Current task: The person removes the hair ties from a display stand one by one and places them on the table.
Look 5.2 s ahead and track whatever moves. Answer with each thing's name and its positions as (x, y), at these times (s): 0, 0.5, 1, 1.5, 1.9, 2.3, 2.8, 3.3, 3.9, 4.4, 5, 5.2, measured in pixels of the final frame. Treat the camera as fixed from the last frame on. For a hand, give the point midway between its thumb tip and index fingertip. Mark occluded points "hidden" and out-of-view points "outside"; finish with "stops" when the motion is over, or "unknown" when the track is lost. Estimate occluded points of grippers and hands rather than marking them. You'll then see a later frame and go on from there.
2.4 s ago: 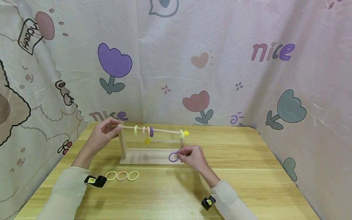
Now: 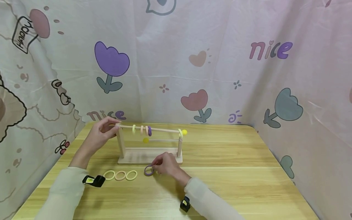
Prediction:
purple hair tie: (149, 170) (147, 171) (145, 172) (144, 173) stops
right hand: (147, 169) (145, 170) (143, 170) (140, 171) (139, 171) (138, 171) (143, 162) (159, 148) (176, 139) stops

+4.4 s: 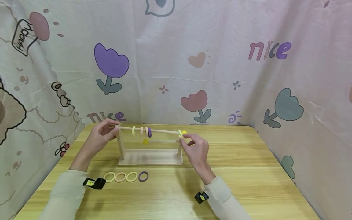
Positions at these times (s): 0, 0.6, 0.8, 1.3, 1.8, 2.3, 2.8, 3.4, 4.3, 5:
pale yellow hair tie: (181, 134) (181, 133) (181, 133) (182, 133) (185, 133) (190, 132) (188, 137) (178, 149) (162, 165) (155, 173)
right hand: (178, 138) (177, 138) (177, 138) (179, 138) (184, 137) (190, 135) (190, 141) (178, 152) (162, 167) (155, 173)

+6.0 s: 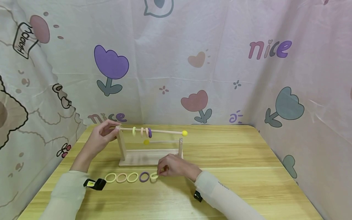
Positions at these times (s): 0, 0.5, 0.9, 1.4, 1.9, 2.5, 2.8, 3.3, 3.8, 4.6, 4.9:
purple hair tie: (150, 133) (150, 133) (150, 133) (150, 133) (150, 133) (150, 133) (150, 133) (150, 133) (150, 132) (159, 134) (162, 134)
right hand: (154, 178) (155, 178) (155, 179) (155, 179) (154, 166) (153, 146) (151, 140) (147, 138) (145, 136) (156, 136) (158, 136)

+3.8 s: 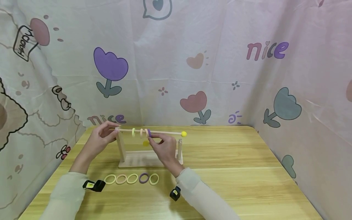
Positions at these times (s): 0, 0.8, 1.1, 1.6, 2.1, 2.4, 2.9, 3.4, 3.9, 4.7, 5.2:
purple hair tie: (149, 133) (158, 134) (161, 134) (166, 135) (171, 135) (173, 134) (176, 135) (179, 135) (181, 135) (183, 135) (184, 135)
right hand: (145, 137) (155, 136) (158, 136) (164, 137) (169, 137) (172, 137) (175, 137) (178, 137) (181, 136) (184, 136) (185, 135)

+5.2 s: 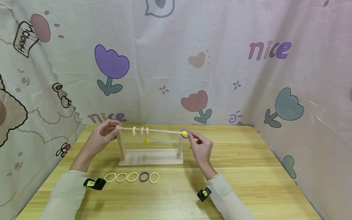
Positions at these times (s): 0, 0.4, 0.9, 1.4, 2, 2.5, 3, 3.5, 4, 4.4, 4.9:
purple hair tie: (185, 134) (186, 134) (188, 136) (191, 137) (189, 146) (186, 152) (181, 157) (177, 162) (174, 163) (172, 165) (171, 168)
right hand: (186, 134) (187, 134) (189, 135) (192, 136) (188, 144) (185, 150) (179, 155) (173, 160) (170, 161) (168, 163) (167, 165)

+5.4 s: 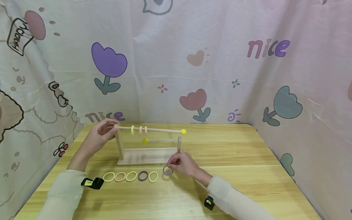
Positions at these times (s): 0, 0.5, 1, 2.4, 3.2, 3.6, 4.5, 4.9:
purple hair tie: (168, 170) (166, 173) (165, 175) stops
right hand: (164, 168) (162, 171) (160, 174) (157, 174) (155, 164) (153, 150) (148, 138) (146, 137)

